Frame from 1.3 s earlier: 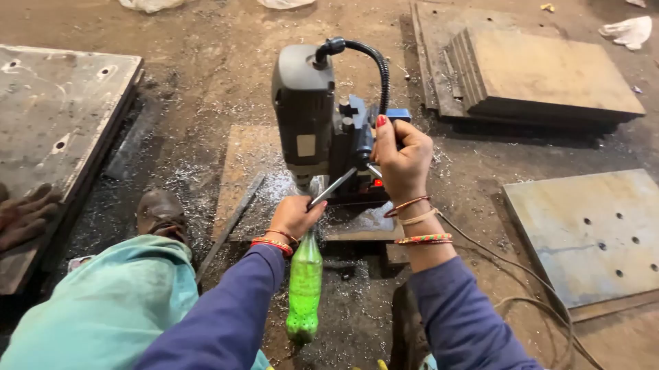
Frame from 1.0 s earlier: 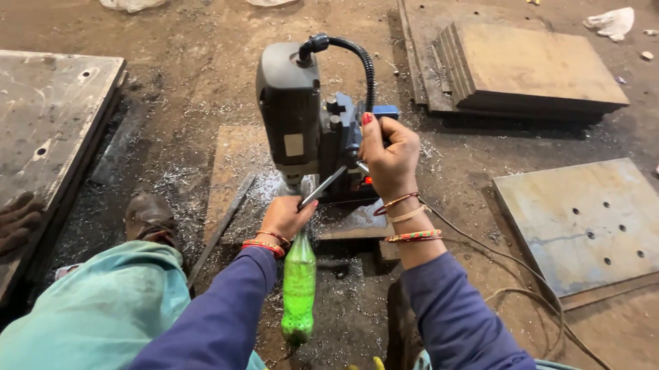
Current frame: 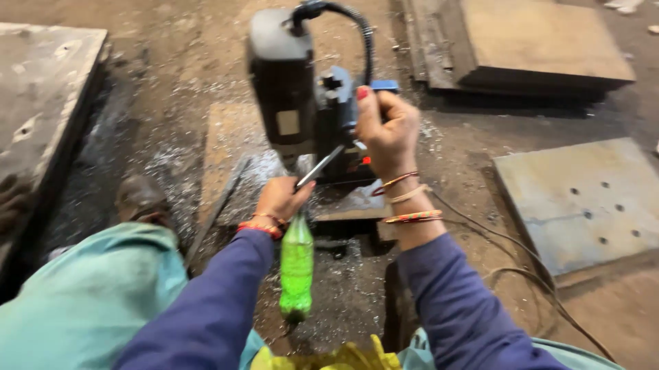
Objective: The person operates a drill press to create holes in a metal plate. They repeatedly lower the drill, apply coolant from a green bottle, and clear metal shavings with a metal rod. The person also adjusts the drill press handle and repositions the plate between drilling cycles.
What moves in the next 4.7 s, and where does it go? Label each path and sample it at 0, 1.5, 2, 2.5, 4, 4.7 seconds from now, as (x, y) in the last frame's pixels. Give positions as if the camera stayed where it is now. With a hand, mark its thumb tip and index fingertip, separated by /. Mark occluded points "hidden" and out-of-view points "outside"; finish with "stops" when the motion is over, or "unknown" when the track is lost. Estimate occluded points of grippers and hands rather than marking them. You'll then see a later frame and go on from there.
three-spoke drill feed handle: (349, 142) (356, 140) (354, 139) (354, 137) (362, 135) (356, 136)
left hand: (314, 183)/(300, 193) (323, 184)/(309, 192) (326, 182)/(320, 189) (325, 182)/(315, 187) (482, 141)/(483, 130) (376, 213)/(369, 210)
right hand: (362, 89)/(362, 121) (370, 89)/(368, 121) (316, 96)/(333, 123) (350, 93)/(348, 118) (433, 192)/(421, 196) (416, 127)/(418, 121)

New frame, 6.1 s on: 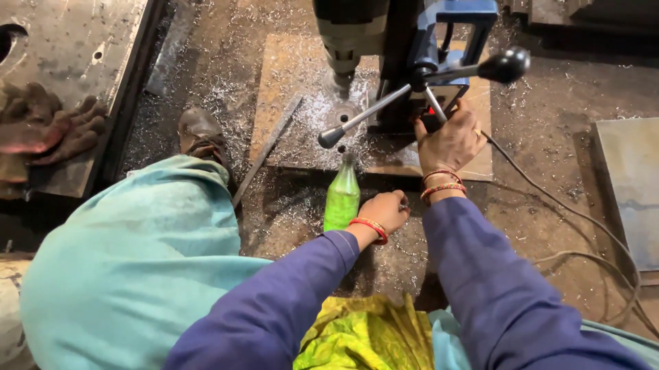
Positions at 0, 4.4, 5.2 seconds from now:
right hand: (419, 124)/(461, 103) (421, 121)/(443, 121) (426, 131)/(435, 128)

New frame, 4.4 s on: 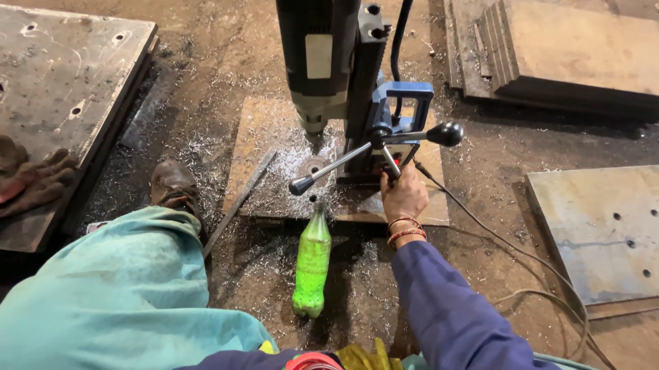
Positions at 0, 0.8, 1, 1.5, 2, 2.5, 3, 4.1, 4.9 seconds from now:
flat metal rod: (240, 201) (240, 201) (240, 201) (240, 201) (249, 185) (252, 131) (284, 162) (292, 200) (283, 186)
left hand: outside (143, 202)/(214, 271) (128, 179)/(201, 246) (216, 128)/(236, 140) (236, 224)/(234, 225) (262, 172)/(266, 171) (298, 193)/(290, 188) (269, 223)/(275, 214) (274, 204)/(285, 184)
right hand: (385, 174)/(404, 174) (390, 182)/(398, 180) (392, 182)/(401, 182) (396, 180)/(400, 181) (396, 176)/(402, 181) (397, 172)/(403, 176) stops

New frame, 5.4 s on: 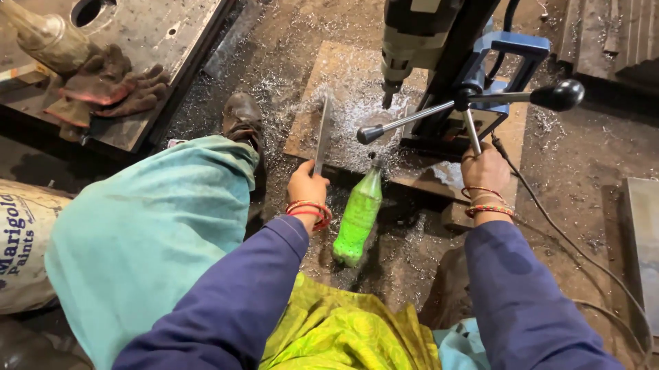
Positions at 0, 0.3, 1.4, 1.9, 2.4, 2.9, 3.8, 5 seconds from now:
green plastic bottle: (359, 214) (359, 214) (381, 212) (426, 262) (414, 256) (412, 247) (409, 251) (409, 251)
flat metal rod: (322, 139) (340, 152) (314, 181) (314, 181) (314, 181) (314, 181) (318, 163) (325, 161)
left hand: (317, 176)/(312, 162) (328, 181)/(327, 173) (381, 238)/(361, 208) (419, 283)/(426, 238) (411, 278)/(410, 234) (402, 268)/(399, 225) (312, 207)/(301, 209) (315, 205)/(312, 207)

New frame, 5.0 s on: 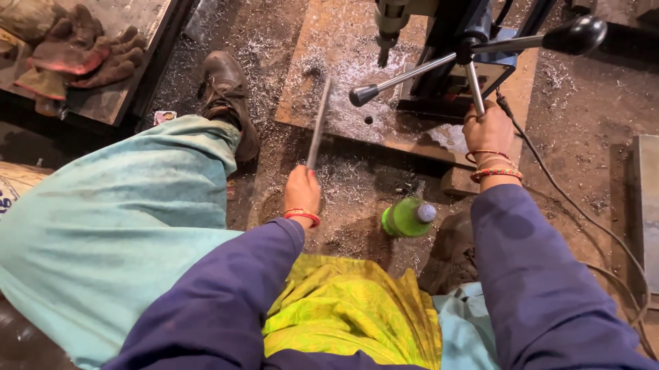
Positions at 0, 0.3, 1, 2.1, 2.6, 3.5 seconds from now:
flat metal rod: (318, 125) (367, 144) (378, 118) (324, 94) (346, 115) (359, 110)
left hand: (311, 172)/(308, 175) (345, 193)/(340, 196) (364, 158)/(361, 161) (328, 137)/(321, 138) (329, 157)/(324, 153) (341, 145)/(336, 141)

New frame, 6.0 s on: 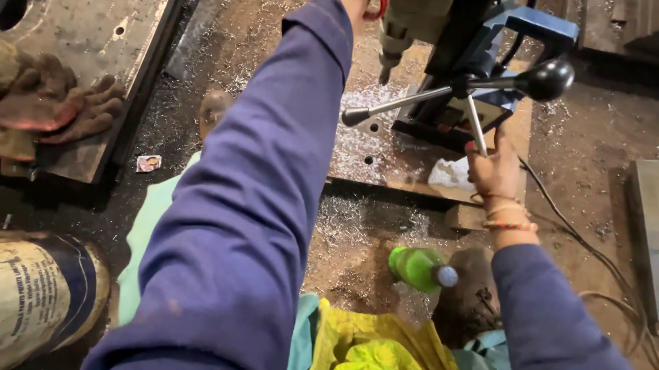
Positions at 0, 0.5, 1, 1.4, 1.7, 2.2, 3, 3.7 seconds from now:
black and blue drill press: (458, 60) (451, 55) (448, 69) (443, 70) (441, 72) stops
right hand: (469, 144)/(500, 120) (479, 133)/(497, 93) (459, 138)/(494, 106) stops

